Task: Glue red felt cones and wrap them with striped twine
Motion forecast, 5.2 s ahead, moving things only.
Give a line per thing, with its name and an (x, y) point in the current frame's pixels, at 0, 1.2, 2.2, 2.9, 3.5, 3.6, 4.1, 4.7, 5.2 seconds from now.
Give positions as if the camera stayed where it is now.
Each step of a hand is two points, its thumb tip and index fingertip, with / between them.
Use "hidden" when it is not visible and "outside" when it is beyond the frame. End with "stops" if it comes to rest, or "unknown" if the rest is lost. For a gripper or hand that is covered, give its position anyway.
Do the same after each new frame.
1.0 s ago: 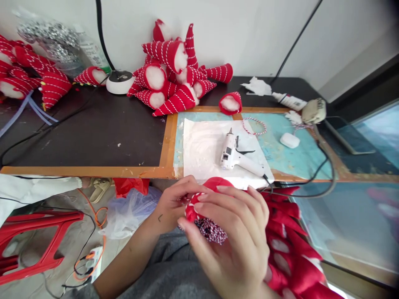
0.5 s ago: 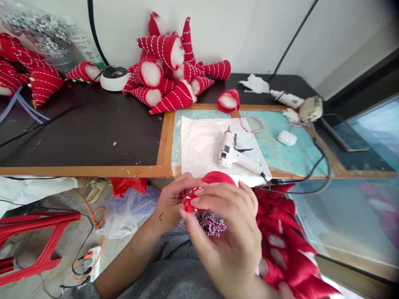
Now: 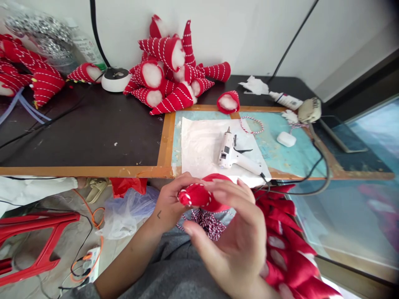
red felt cone: (207, 193) (213, 180) (210, 183) (204, 196) (202, 205) (202, 209) (196, 195) (219, 218) (223, 247)
red and white striped twine: hidden (204, 230) (205, 229) (204, 237) (209, 246) (212, 251) (198, 237) (201, 244) (194, 260)
right hand: (197, 215)/(217, 202) (215, 185)/(222, 176) (205, 190)/(214, 174) (205, 194)/(205, 181) (212, 196)/(201, 191) (212, 193)/(196, 191) (193, 211)/(205, 184) (233, 216)/(228, 205) (237, 228)/(215, 216)

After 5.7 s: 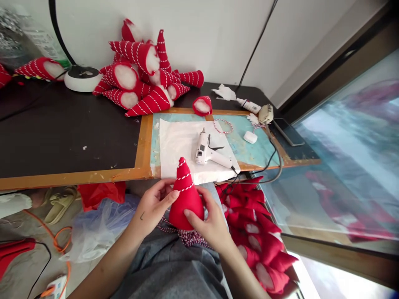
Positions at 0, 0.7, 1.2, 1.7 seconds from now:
red felt cone: (186, 201) (189, 207) (186, 200) (199, 209)
left hand: (180, 189)/(180, 184) (178, 198)/(180, 192) (183, 194)/(177, 191) (180, 211)/(176, 213)

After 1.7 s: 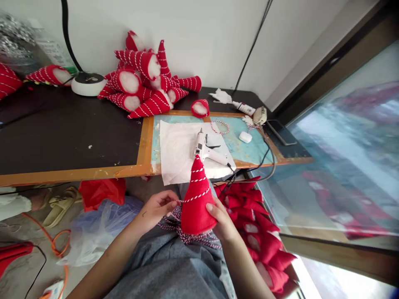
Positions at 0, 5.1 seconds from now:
right hand: (205, 202)/(195, 198) (207, 211)/(210, 209)

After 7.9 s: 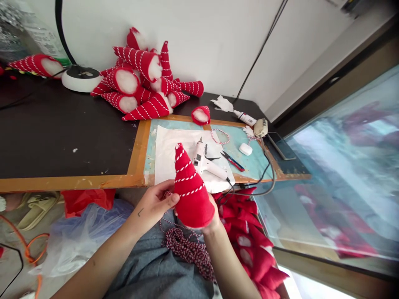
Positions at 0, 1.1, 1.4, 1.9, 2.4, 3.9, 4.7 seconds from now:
red felt cone: (191, 193) (188, 200) (181, 183) (190, 186) (185, 184) (207, 177) (207, 176)
red and white striped twine: (189, 249) (189, 256) (188, 252) (187, 255) (191, 258) (193, 269) (192, 248)
left hand: (182, 193)/(185, 190) (177, 201)/(182, 196) (174, 192)/(168, 186) (174, 195)/(169, 193) (176, 201)/(170, 197) (176, 206)/(180, 210) (192, 210)/(191, 216)

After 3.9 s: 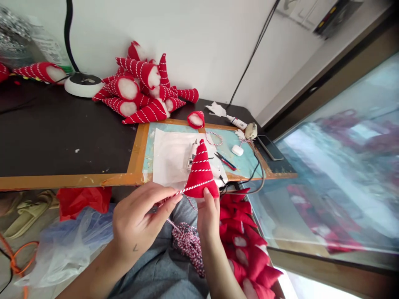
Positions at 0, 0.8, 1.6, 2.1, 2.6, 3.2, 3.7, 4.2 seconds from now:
red felt cone: (201, 174) (201, 173) (194, 181) (203, 188) (219, 190) (213, 195) (213, 192) (207, 207)
red and white striped twine: (188, 243) (187, 231) (189, 233) (190, 242) (195, 248) (193, 238) (190, 232) (192, 231)
left hand: (174, 195)/(177, 196) (187, 200)/(186, 205) (182, 191)/(178, 185) (178, 208)/(174, 213) (181, 201)/(182, 203) (192, 203)/(187, 216) (184, 200)/(184, 202) (183, 198)/(180, 209)
right hand: (205, 187)/(205, 179) (209, 184)/(196, 181) (200, 197)/(192, 182) (205, 194)/(200, 188) (217, 198)/(216, 190) (217, 208)/(207, 188) (208, 207)/(202, 188) (199, 200)/(197, 181)

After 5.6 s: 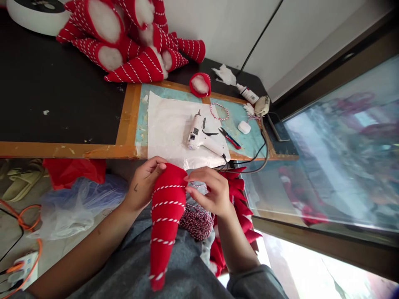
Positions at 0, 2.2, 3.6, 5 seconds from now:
red felt cone: (167, 212) (176, 194) (165, 142) (129, 136)
red and white striped twine: (195, 221) hidden (182, 214) (189, 202)
right hand: (184, 188)/(180, 182) (182, 177)/(181, 178) (173, 155)/(178, 129) (209, 148)/(205, 143)

